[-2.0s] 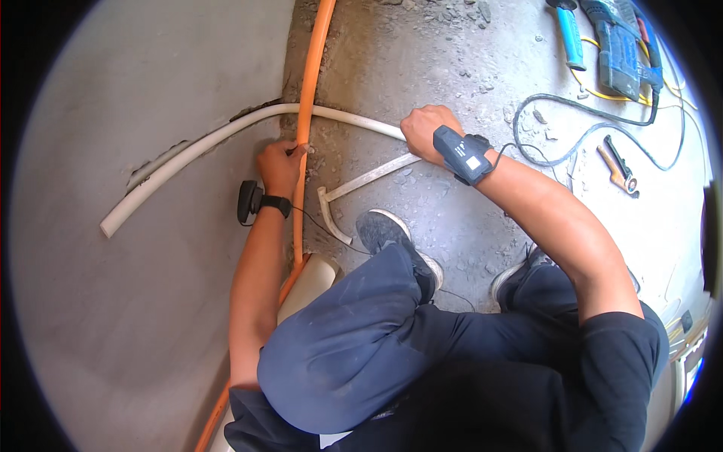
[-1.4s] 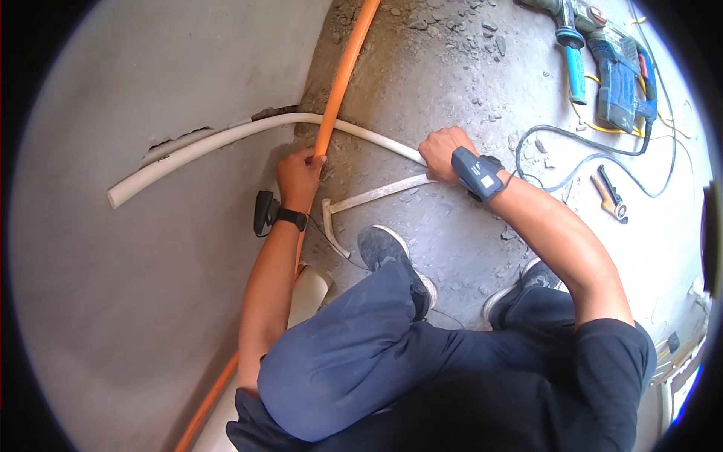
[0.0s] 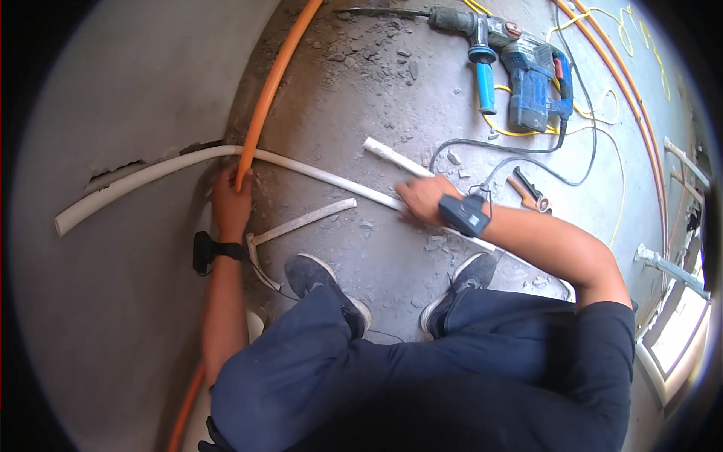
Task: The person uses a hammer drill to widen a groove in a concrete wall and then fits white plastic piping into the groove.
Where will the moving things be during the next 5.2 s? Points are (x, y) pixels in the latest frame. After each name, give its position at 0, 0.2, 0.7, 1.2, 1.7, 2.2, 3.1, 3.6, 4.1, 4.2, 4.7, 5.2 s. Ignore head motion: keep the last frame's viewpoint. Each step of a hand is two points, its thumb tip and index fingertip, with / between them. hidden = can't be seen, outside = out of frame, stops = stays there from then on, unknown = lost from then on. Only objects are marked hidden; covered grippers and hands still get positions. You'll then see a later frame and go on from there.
long bent white plastic pipe: (280, 160) (278, 156) (279, 156) (276, 160) (276, 159) (276, 162) (333, 171) (337, 169) (344, 160) (355, 159) (368, 147) (377, 147)
long orange pipe: (249, 153) (247, 158) (249, 157) (250, 157) (260, 149) (258, 154) (290, 160) (290, 164) (292, 165) (299, 165) (301, 174) (291, 187)
left hand: (248, 166)/(235, 162) (253, 172)/(240, 167) (256, 172)/(244, 175) (250, 175)/(239, 176) (250, 170)/(229, 158) (257, 173)/(243, 173) (276, 186)/(264, 190) (277, 196)/(264, 201) (283, 202)/(270, 206) (286, 198)/(273, 203) (294, 205)/(281, 210) (295, 210)/(283, 205)
right hand: (406, 207)/(410, 191) (423, 221)/(430, 206) (422, 219)/(430, 208) (402, 211)/(410, 202) (403, 211)/(409, 203) (431, 229)/(438, 218) (493, 241)/(503, 232) (517, 241)/(528, 236) (538, 232)/(547, 226) (545, 230)/(553, 226) (573, 250)/(581, 240) (593, 228)/(604, 221)

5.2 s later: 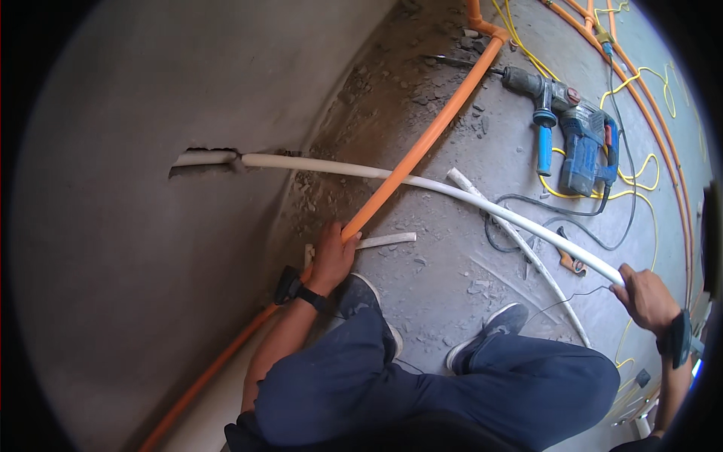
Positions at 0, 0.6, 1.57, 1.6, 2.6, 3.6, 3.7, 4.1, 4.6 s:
long bent white plastic pipe: (450, 191) (542, 279) (618, 321) (620, 318) (608, 323) hidden hidden hidden hidden
blue and grey hammer drill: (582, 129) (582, 129) (582, 129) (582, 129) (582, 129) (600, 155) (622, 142) (590, 220) (474, 221)
long orange pipe: (368, 210) (346, 187) (318, 206) stops
left hand: (359, 232)/(349, 225) (342, 205)/(328, 205) (332, 163)/(299, 155) (331, 164)/(297, 156) (406, 223)/(403, 217) (381, 272)/(382, 263) (401, 272)/(401, 249) (497, 269)/(495, 219) (397, 232)/(397, 255)
right hand: (620, 289)/(631, 283) (684, 319)/(684, 322) (632, 428)/(630, 433) (632, 425)/(630, 430) (635, 188)/(637, 187) (658, 190)/(646, 169) (694, 205)/(675, 165) unknown

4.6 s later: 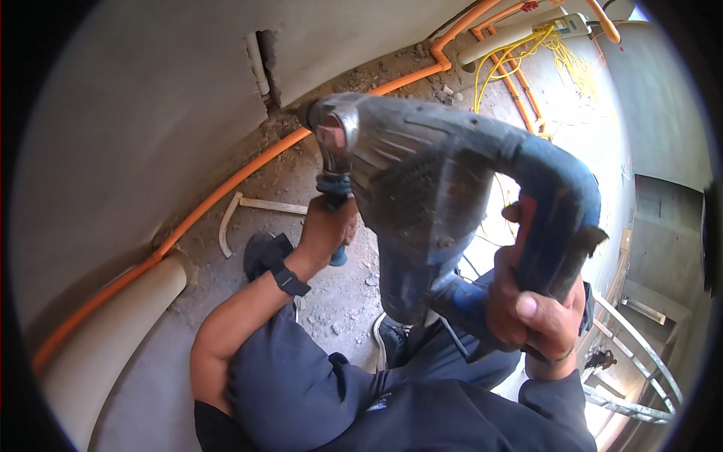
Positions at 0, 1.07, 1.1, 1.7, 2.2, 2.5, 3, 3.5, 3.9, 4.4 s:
blue and grey hammer drill: (429, 192) (366, 122) (367, 123) (331, 209) (384, 219) (382, 229) (375, 242) (365, 252) (378, 250) (391, 223)
left hand: (355, 191)/(348, 210) (330, 162)/(331, 172) (330, 163)/(331, 172) (320, 199)/(322, 190) (321, 224)/(318, 225) (308, 214)/(287, 222) (307, 224)/(288, 226) (300, 222)/(282, 220) (305, 223)/(288, 221) (313, 220)/(296, 221)
right hand: (520, 300)/(501, 204) (326, 97)/(354, 130) (328, 93)/(356, 126) (372, 274)/(375, 247) (460, 279)/(444, 235) (473, 253)/(455, 232) (449, 269)/(437, 255) (426, 274)/(420, 270) (437, 267)/(429, 257) (461, 227)/(451, 226)

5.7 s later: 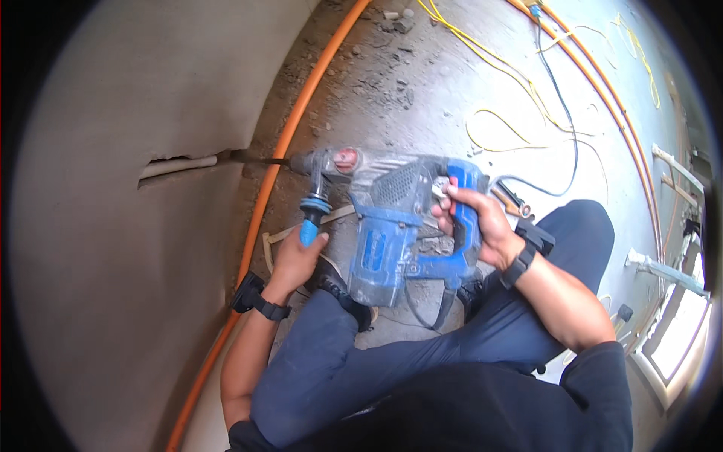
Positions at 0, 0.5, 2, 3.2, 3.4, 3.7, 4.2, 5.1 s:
blue and grey hammer drill: (395, 201) (398, 206) (377, 231) (400, 242) (397, 243) (398, 248) (389, 251) (381, 244)
left hand: (326, 236)/(316, 240) (323, 237)/(311, 239) (309, 239)/(297, 240) (321, 245)/(312, 249) (321, 245)/(311, 246) (323, 244)/(312, 242) (315, 240)/(305, 243) (311, 234)/(303, 239)
right hand: (457, 187)/(449, 193) (455, 196)/(448, 200) (429, 238)/(429, 241) (460, 264)/(451, 243) (465, 269)/(456, 244) (466, 272)/(461, 248) (453, 269)/(452, 260) (438, 256)/(435, 254)

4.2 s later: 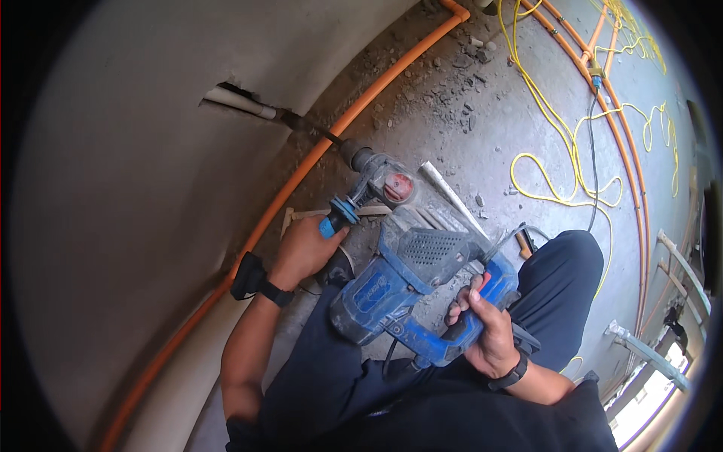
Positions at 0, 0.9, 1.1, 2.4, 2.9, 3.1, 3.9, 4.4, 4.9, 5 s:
blue and grey hammer drill: (416, 258) (410, 250) (408, 244) (419, 248) (427, 233) (422, 239) (426, 226) (427, 226) (421, 212) (431, 217)
left hand: (344, 227)/(331, 228) (340, 220)/(330, 223) (340, 219)/(328, 223) (348, 223)/(335, 225) (350, 221)/(334, 220) (350, 221)/(332, 220) (352, 216)/(335, 211) stops
right hand: (474, 291)/(473, 282) (464, 275)/(461, 272) (465, 268)/(461, 269) (479, 284)/(474, 270) (507, 259)/(494, 253) (491, 264)/(484, 256) (503, 259)/(494, 245) (500, 256)/(491, 242) (501, 234)/(490, 223) (512, 241)/(499, 234)

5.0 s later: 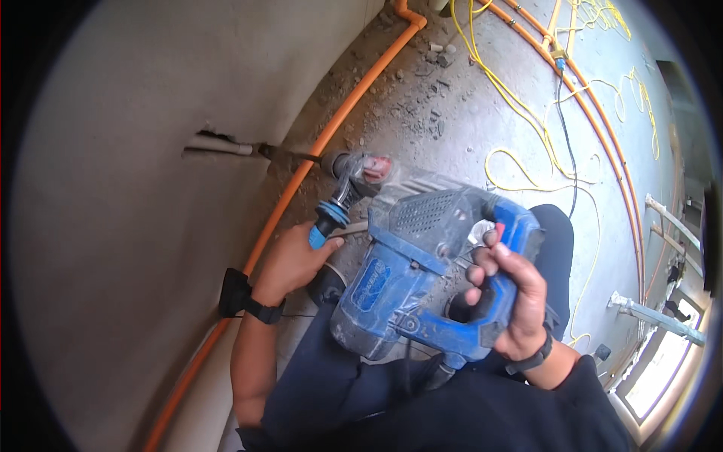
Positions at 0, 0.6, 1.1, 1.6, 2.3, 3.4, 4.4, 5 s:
blue and grey hammer drill: (416, 226) (409, 228) (410, 229) (407, 228) (402, 238) (401, 231) (416, 245) (411, 241)
left hand: (337, 233)/(320, 229) (332, 233)/(314, 232) (334, 233)/(316, 233) (336, 232)/(316, 231) (332, 233)/(313, 231) (333, 234)/(313, 236) (338, 253)/(320, 251) (336, 249)/(320, 248)
right hand: (496, 237)/(483, 233) (484, 242)/(474, 236) (485, 238)/(473, 236) (477, 238)/(470, 235) (468, 247)/(460, 247) (481, 260)/(467, 236) (495, 271)/(482, 243) (485, 264)/(476, 245)

